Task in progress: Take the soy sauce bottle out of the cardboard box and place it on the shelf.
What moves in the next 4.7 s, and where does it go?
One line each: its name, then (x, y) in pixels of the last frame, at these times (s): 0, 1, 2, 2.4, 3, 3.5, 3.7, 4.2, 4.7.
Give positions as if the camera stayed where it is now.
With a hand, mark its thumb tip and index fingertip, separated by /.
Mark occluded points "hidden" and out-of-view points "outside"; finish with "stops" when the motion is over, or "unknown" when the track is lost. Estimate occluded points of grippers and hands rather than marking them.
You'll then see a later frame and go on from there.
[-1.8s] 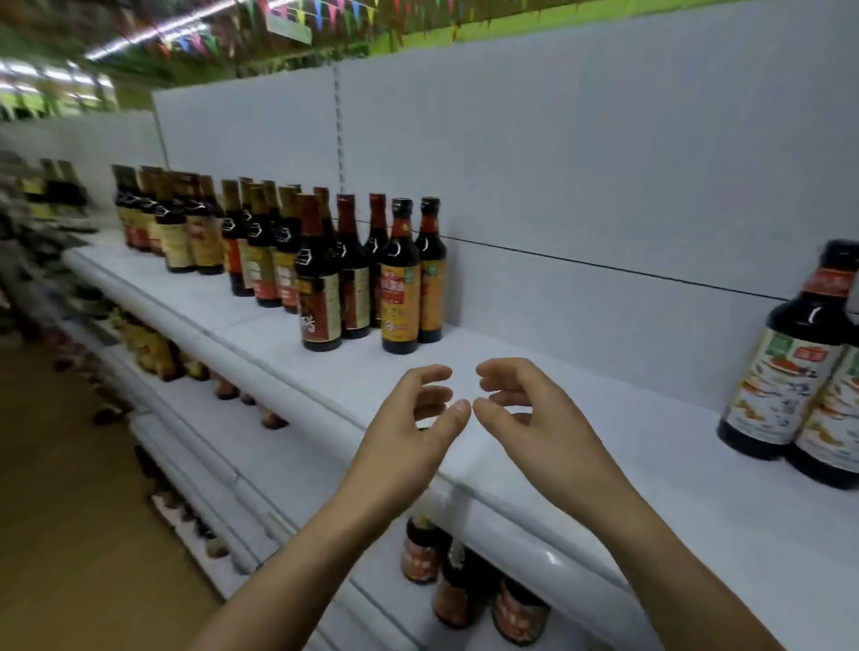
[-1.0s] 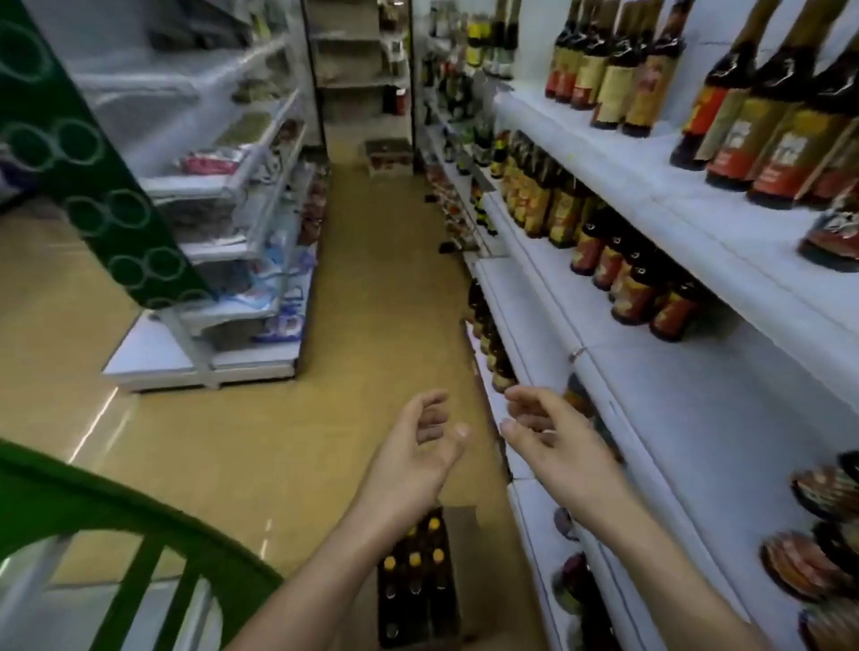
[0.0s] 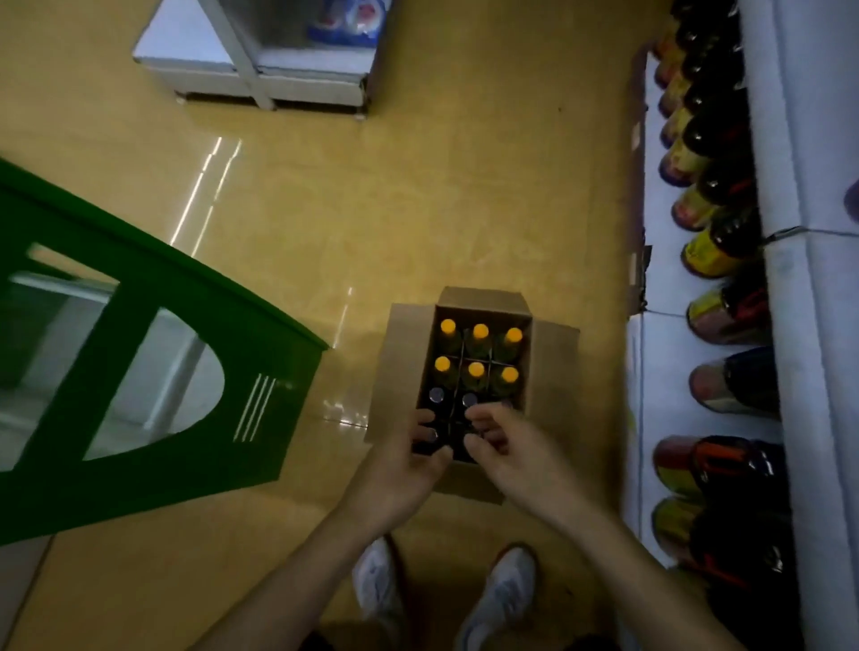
dark soy sauce bottle with white label: (429, 443) (433, 443) (452, 409) (457, 379) (447, 363) (446, 368) (451, 406) (589, 355) hidden
left hand: (449, 445)/(438, 411) (425, 430)/(444, 407) (470, 437)/(468, 396) (479, 419)/(464, 377) (468, 409)/(458, 374) (470, 424)/(454, 385) (474, 469)/(464, 427) (627, 593)/(572, 430) unknown
right hand: (464, 433)/(462, 408) (428, 446)/(421, 428) (446, 380)/(442, 355) (439, 378)/(470, 335) (456, 352)/(439, 332) (453, 360)/(441, 340) (455, 403)/(452, 369) (678, 287)/(581, 275) unknown

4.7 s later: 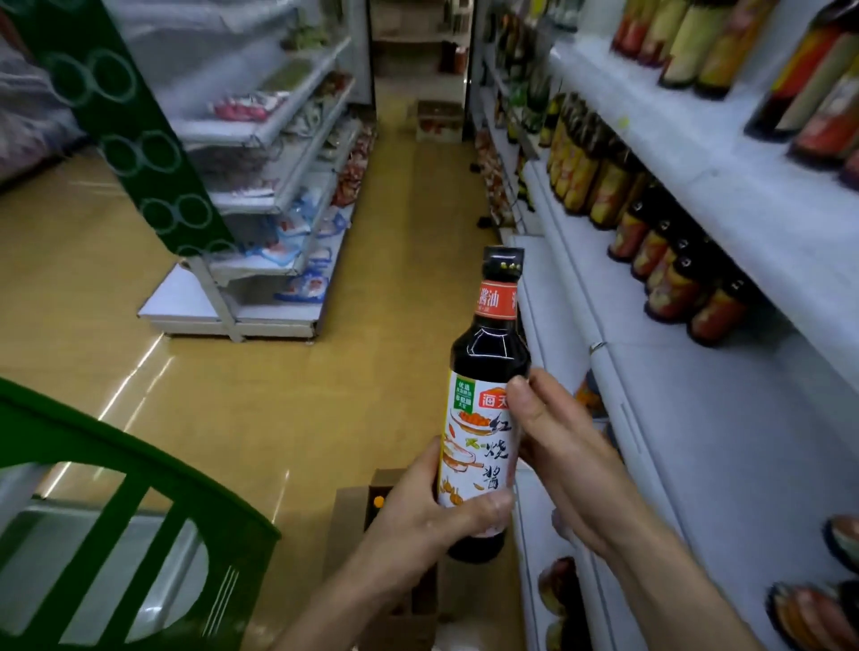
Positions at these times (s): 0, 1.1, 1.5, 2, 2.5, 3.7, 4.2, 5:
left hand: (509, 502)/(488, 449) outside unknown

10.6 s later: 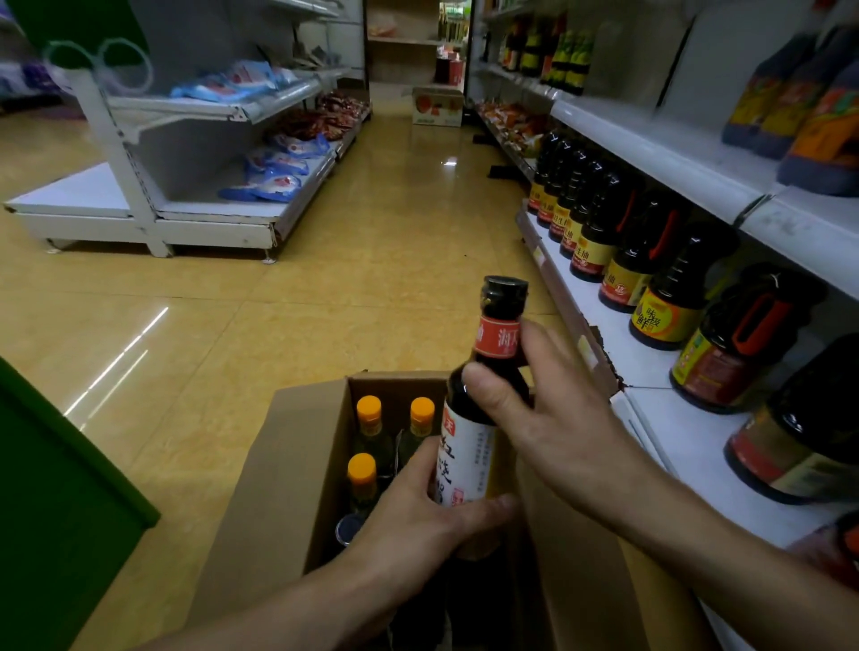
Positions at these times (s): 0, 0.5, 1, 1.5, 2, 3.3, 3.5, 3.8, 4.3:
dark soy sauce bottle with white label: (481, 430) (481, 369) (465, 363) (463, 339) (458, 335) hidden hidden hidden hidden
left hand: (519, 500)/(484, 428) (509, 483)/(481, 411) (484, 465)/(481, 419) (478, 419)/(477, 386) (473, 401)/(469, 377) unknown
right hand: (467, 367)/(470, 334) (468, 398)/(488, 323) (470, 354)/(444, 326) (464, 355)/(461, 311) (453, 356)/(455, 315) unknown

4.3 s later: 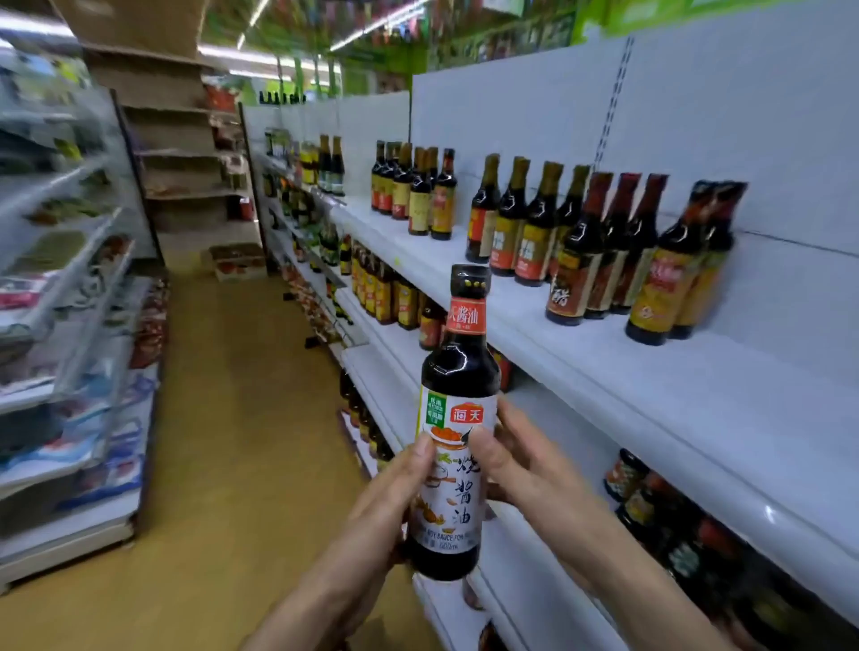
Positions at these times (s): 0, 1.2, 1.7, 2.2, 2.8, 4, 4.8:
dark soy sauce bottle with white label: (455, 430) outside outside outside outside outside outside
left hand: (439, 439)/(463, 429) outside outside outside outside outside outside
right hand: (470, 433)/(456, 385) outside outside outside outside outside outside

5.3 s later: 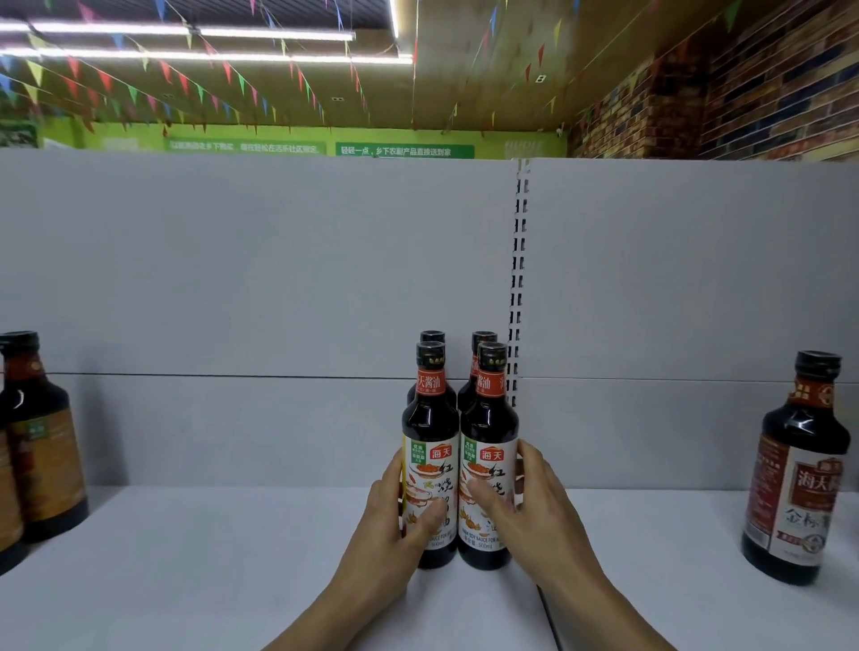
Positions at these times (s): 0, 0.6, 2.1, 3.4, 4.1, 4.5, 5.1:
left hand: (443, 497)/(422, 442) (405, 478)/(377, 422) unknown
right hand: (469, 477)/(499, 437) (452, 501)/(448, 481) unknown

